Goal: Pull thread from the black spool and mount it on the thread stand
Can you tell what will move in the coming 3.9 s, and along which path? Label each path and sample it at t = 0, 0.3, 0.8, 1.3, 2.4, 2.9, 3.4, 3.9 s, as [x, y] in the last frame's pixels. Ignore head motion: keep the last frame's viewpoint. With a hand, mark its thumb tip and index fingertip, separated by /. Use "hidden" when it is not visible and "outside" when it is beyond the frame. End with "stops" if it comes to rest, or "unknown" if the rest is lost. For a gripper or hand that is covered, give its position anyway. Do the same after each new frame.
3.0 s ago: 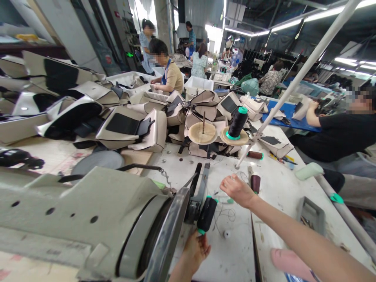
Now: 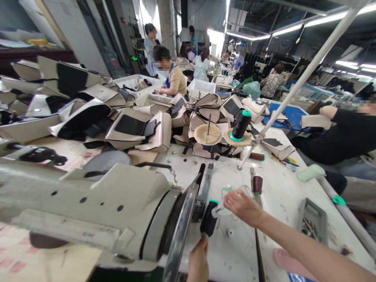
clear plastic squeeze bottle: [234, 202] [232, 206] [234, 205] [234, 199] [238, 195] [236, 199] [239, 195] [236, 201]
left hand: [206, 235]/[205, 235] [206, 235]/[204, 236] [204, 234]/[203, 235] [203, 235]/[202, 239] stops
right hand: [231, 202]/[227, 201] [231, 202]/[227, 202] [232, 203]/[228, 202] [232, 197]/[228, 196] [234, 197]/[231, 196] [232, 201]/[229, 199] [235, 195]/[232, 194] [234, 201]/[230, 200]

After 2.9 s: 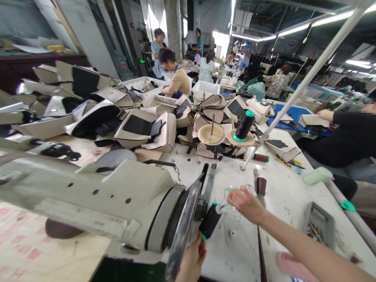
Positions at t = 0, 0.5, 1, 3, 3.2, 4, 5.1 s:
clear plastic squeeze bottle: [237, 199] [241, 194] [238, 200] [243, 190] [244, 191] [240, 203] [240, 200]
right hand: [234, 200]/[231, 199] [237, 195]/[234, 194] [236, 201]/[232, 199] [239, 190]/[236, 190] [240, 192]/[237, 191] [238, 203]/[234, 201] [240, 199]/[235, 197]

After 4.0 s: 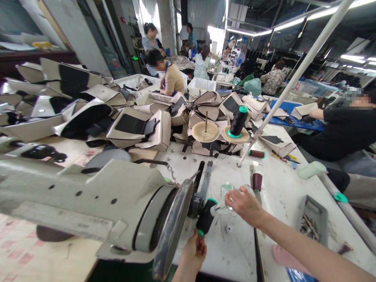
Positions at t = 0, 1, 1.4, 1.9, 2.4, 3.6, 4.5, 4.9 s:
clear plastic squeeze bottle: [234, 200] [235, 197] [242, 190] [243, 192] [238, 192] [235, 202] [243, 191] [241, 195]
right hand: [233, 200]/[229, 198] [235, 197]/[230, 195] [237, 191]/[234, 190] [240, 192]/[236, 190] [234, 192]/[231, 191] [235, 200]/[230, 197] [241, 190]/[236, 189] [239, 193]/[234, 193]

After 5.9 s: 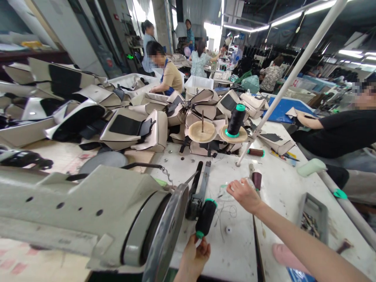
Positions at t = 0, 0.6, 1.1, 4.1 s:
black thread spool with green core: [206, 219] [206, 216] [206, 216] [251, 214]
clear plastic squeeze bottle: [238, 190] [241, 195] [242, 195] [256, 195]
left hand: [199, 233]/[198, 236] [200, 233]/[198, 235] [198, 231]/[198, 234] [238, 218]/[232, 204]
right hand: [235, 189]/[231, 189] [237, 194]/[233, 193] [240, 195]/[235, 194] [254, 223]/[250, 210]

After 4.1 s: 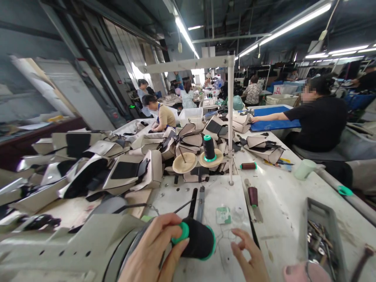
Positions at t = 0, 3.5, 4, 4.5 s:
black thread spool with green core: [196, 239] [154, 220] [142, 232] [142, 225]
left hand: [182, 244]/[180, 234] [114, 229]/[126, 218] [92, 246]/[108, 230] [91, 221]/[116, 213]

